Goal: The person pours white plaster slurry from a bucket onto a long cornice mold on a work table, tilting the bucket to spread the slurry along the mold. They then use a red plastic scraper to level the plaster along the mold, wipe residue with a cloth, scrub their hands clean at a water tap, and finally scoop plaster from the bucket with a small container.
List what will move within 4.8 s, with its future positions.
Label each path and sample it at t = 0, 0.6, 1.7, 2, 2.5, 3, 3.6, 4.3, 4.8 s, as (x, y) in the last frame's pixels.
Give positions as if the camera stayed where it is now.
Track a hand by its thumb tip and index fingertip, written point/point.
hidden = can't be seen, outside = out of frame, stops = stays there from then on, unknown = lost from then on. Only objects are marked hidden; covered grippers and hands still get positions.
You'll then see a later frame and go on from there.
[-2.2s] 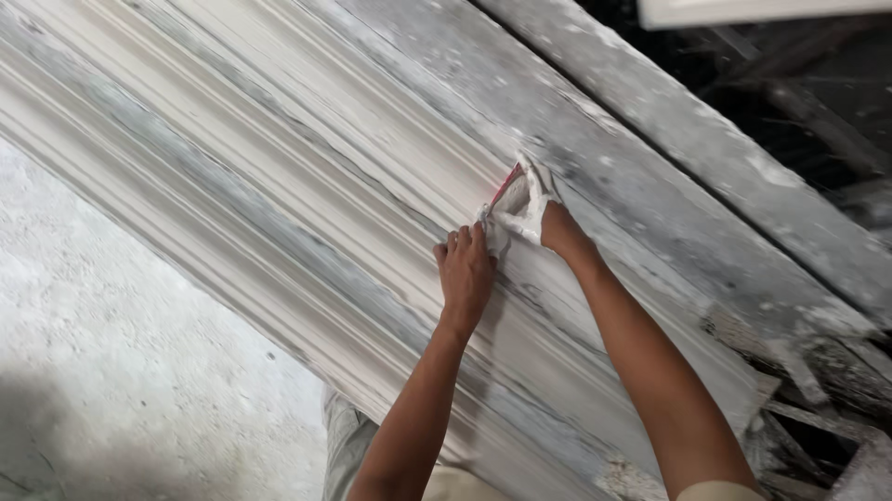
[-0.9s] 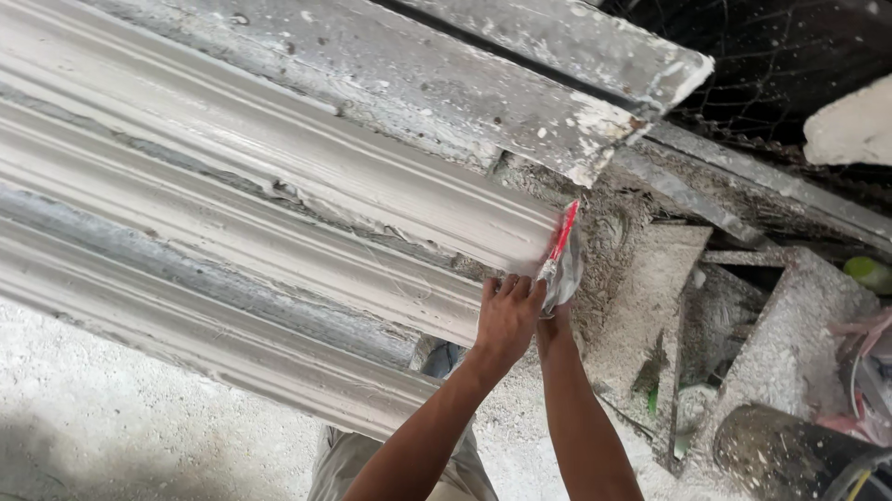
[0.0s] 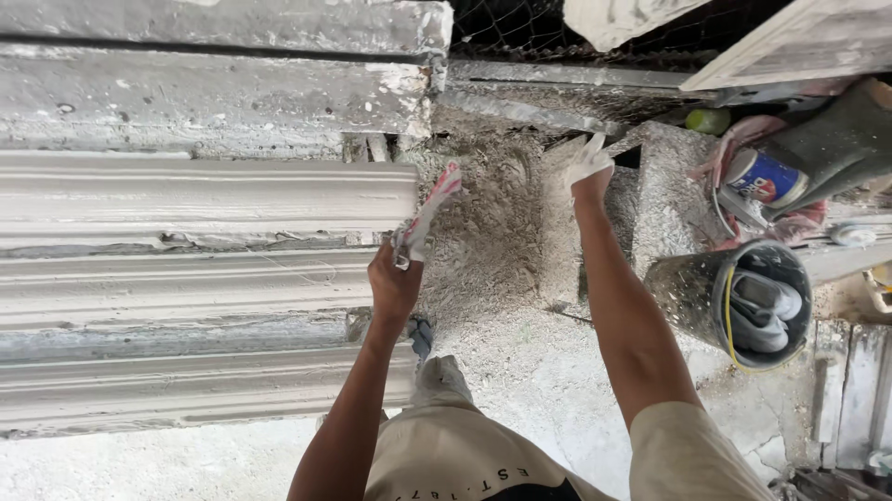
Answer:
red plastic scraper: (431, 209) (431, 217) (423, 296) (429, 310) (485, 277) (506, 265) (474, 268) (515, 271) (510, 312)
left hand: (419, 246)/(410, 240) (425, 264)/(417, 249) (447, 343)/(413, 321) (468, 328)/(446, 311) (512, 294)/(505, 278) (530, 292)/(520, 271) (490, 302)/(476, 292) (536, 304)/(510, 283) (513, 329)/(462, 333)
right hand: (596, 114)/(591, 129) (559, 133)/(516, 132) (474, 253)/(429, 275) (472, 253)/(429, 283) (452, 245)/(426, 272) (464, 300)/(458, 279) (518, 291)/(485, 280) (493, 254)/(481, 240) (496, 333)/(513, 363)

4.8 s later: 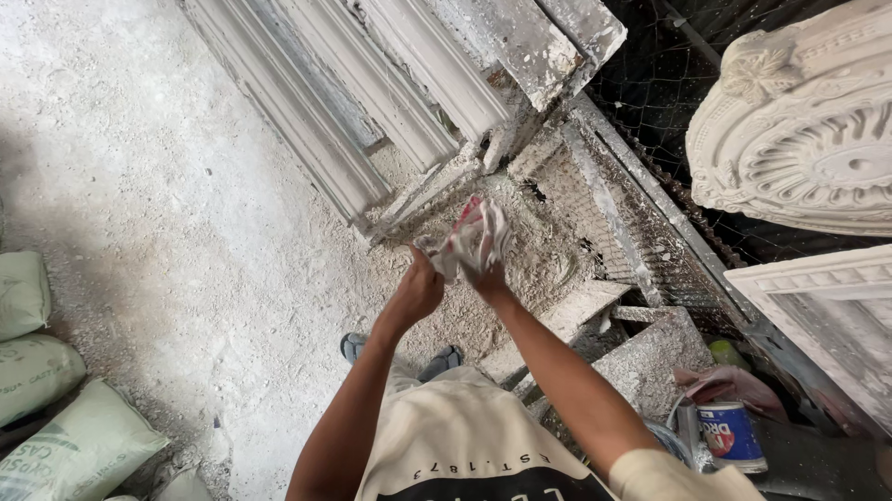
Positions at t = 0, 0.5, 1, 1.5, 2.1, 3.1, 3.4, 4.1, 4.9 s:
red plastic scraper: (461, 230) (429, 250) (415, 257) (425, 345) outside outside outside outside outside
left hand: (448, 262)/(417, 234) (424, 278)/(383, 246) (410, 279)/(386, 243) (397, 343)/(415, 314) outside outside outside outside outside
right hand: (442, 215)/(433, 209) (512, 184)/(536, 156) (542, 197)/(589, 183) (500, 392)/(519, 384) outside outside outside outside outside

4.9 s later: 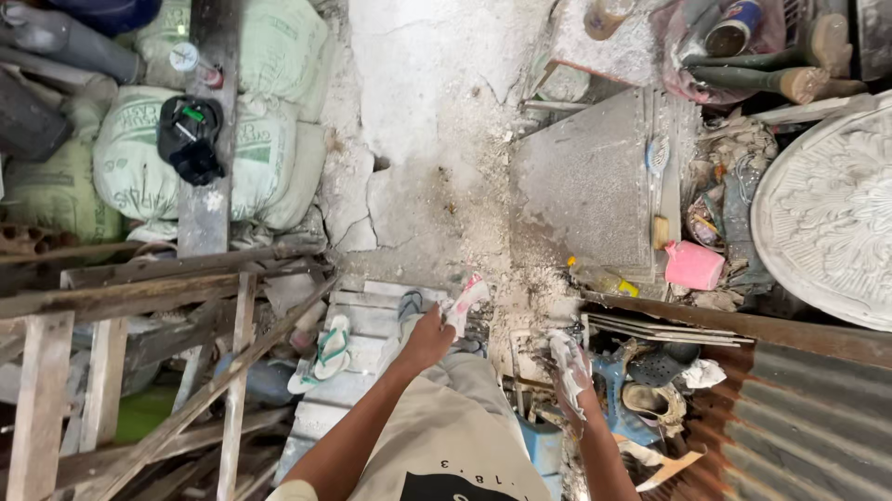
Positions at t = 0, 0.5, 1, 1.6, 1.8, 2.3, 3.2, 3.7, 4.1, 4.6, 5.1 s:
red plastic scraper: (466, 302) (460, 302) (474, 271) (494, 267) (501, 262) (501, 251) stops
left hand: (452, 319)/(452, 299) (443, 329)/(438, 317) (457, 289)/(452, 277) (484, 269)/(484, 258) (491, 258)/(491, 251) (527, 272)/(523, 276) (559, 290)/(550, 293) (552, 303)/(560, 307) (552, 290)/(554, 293) (567, 303)/(563, 307) (568, 283)/(561, 294)
right hand: (557, 346)/(558, 318) (559, 367)/(553, 343) (527, 343)/(537, 332) (526, 302)/(538, 290) (535, 269)/(545, 259) (550, 287)/(545, 277) (560, 288)/(558, 281) (560, 277)/(561, 272) (562, 275)/(556, 275) (559, 283)/(554, 284) (540, 278)/(553, 285)

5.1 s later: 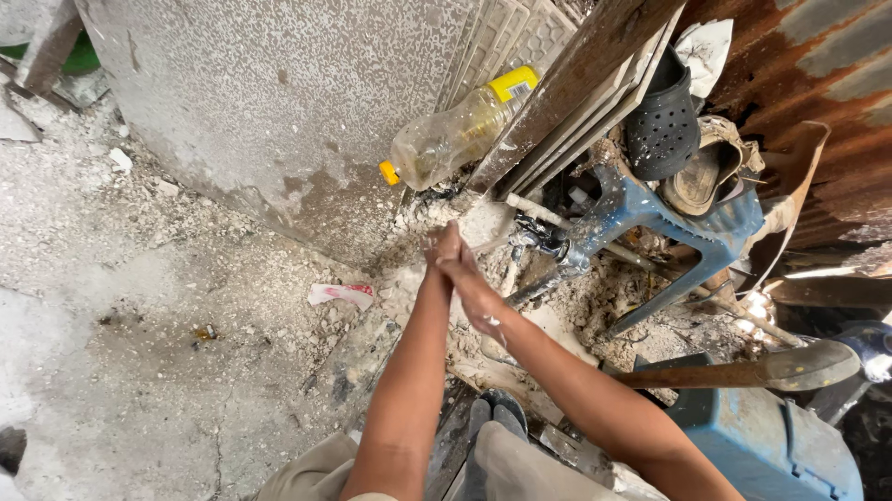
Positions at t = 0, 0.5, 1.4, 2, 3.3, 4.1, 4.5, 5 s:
red plastic scraper: (341, 294) (341, 294) (341, 294) (341, 294) (341, 294) (357, 299) (412, 262) (459, 246)
left hand: (456, 203)/(468, 222) (476, 234)/(474, 211) (485, 213)/(483, 225) (452, 209)/(466, 202) (416, 232)/(419, 235) (350, 304)/(347, 286) (420, 264)/(408, 247) (452, 226)/(457, 226)
right hand: (425, 251)/(448, 230) (417, 207)/(421, 218) (459, 212)/(435, 214) (427, 227)/(427, 230) (440, 254)/(433, 246) (459, 267)/(447, 265) (428, 303)/(422, 312) (462, 248)/(438, 256)

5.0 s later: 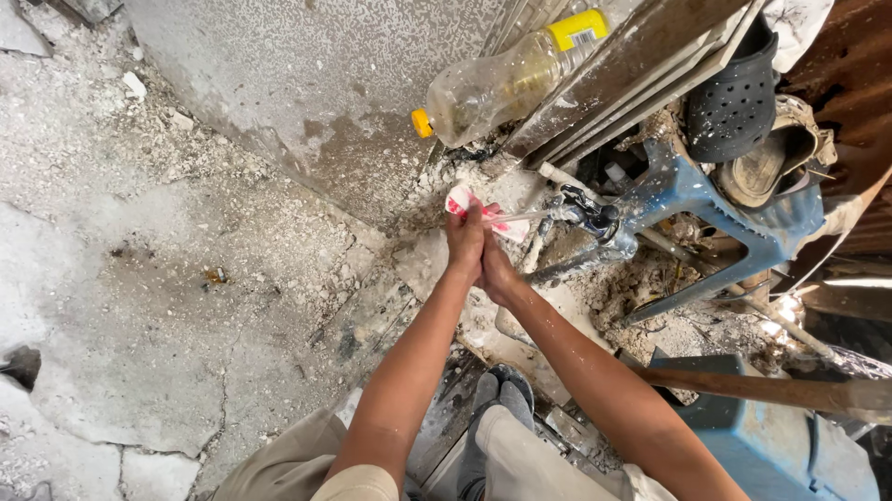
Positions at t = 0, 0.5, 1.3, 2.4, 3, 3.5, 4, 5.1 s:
red plastic scraper: (484, 214) (497, 213) (478, 221) (473, 236) (474, 238) (472, 209) (473, 245) (478, 238)
left hand: (476, 192)/(481, 192) (483, 199)/(478, 196) (443, 195)/(454, 198) (472, 181)/(480, 190) (477, 177)/(478, 196) (439, 183)/(483, 186) (447, 178)/(465, 189) (466, 177)/(479, 174)
right hand: (484, 216)/(457, 221) (490, 201)/(473, 210) (460, 229)/(470, 237) (476, 226)/(479, 214) (473, 233)/(480, 222) (466, 210)/(478, 185) (470, 229)/(466, 222) (473, 231)/(467, 233)

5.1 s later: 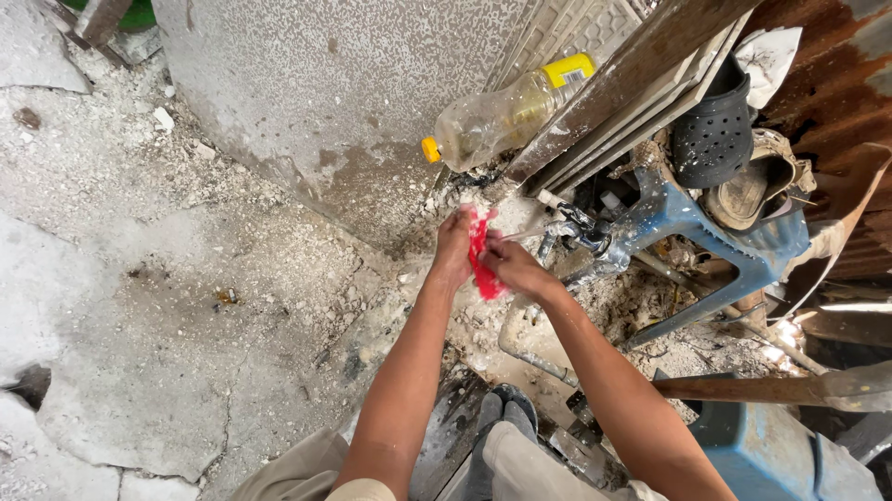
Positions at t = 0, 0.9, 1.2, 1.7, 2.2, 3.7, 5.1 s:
red plastic scraper: (482, 256) (480, 258) (502, 278) (489, 295) (514, 225) hidden outside
left hand: (469, 203)/(481, 200) (476, 197)/(487, 203) (471, 214)/(485, 210) (508, 210)/(479, 193) (514, 252)/(507, 225) (590, 246)/(597, 235) outside
right hand: (476, 254)/(471, 256) (474, 242)/(479, 247) (493, 212)/(495, 195) (496, 201)/(471, 193) (528, 183)/(519, 187) (534, 239)/(498, 246) unknown

